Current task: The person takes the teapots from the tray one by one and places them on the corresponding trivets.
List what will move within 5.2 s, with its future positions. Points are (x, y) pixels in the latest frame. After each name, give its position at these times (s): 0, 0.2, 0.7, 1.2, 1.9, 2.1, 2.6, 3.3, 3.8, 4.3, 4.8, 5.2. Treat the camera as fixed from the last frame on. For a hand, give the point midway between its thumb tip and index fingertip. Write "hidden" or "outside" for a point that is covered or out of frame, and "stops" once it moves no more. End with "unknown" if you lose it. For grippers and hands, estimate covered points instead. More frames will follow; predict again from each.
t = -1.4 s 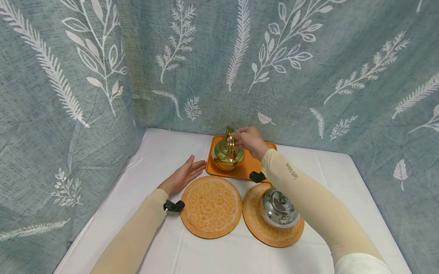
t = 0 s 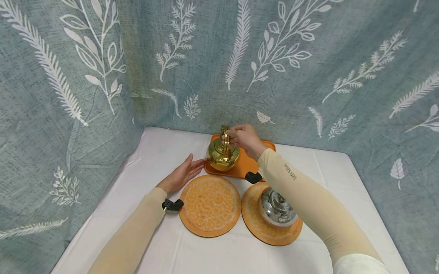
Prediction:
gold teapot: (223, 154) (223, 154) (225, 155) (225, 156) (224, 157) (224, 158) (224, 162) (225, 162) (224, 164) (220, 167) (219, 170) (219, 172)
right hand: (217, 132) (218, 132) (219, 133) (219, 134) (219, 135) (219, 136) (219, 137) (219, 138) (218, 139) (214, 142) (213, 145) (212, 147)

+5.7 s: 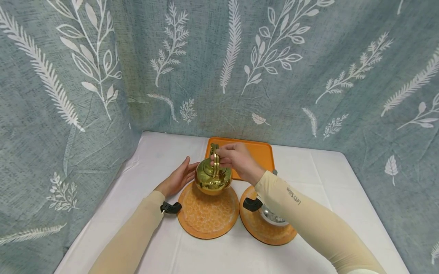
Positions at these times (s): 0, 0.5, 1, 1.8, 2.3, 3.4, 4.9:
gold teapot: (213, 176) (210, 179) (210, 182) (208, 186) (206, 189) (206, 194) (205, 199)
right hand: (206, 152) (205, 155) (205, 158) (202, 162) (201, 165) (200, 171) (198, 180)

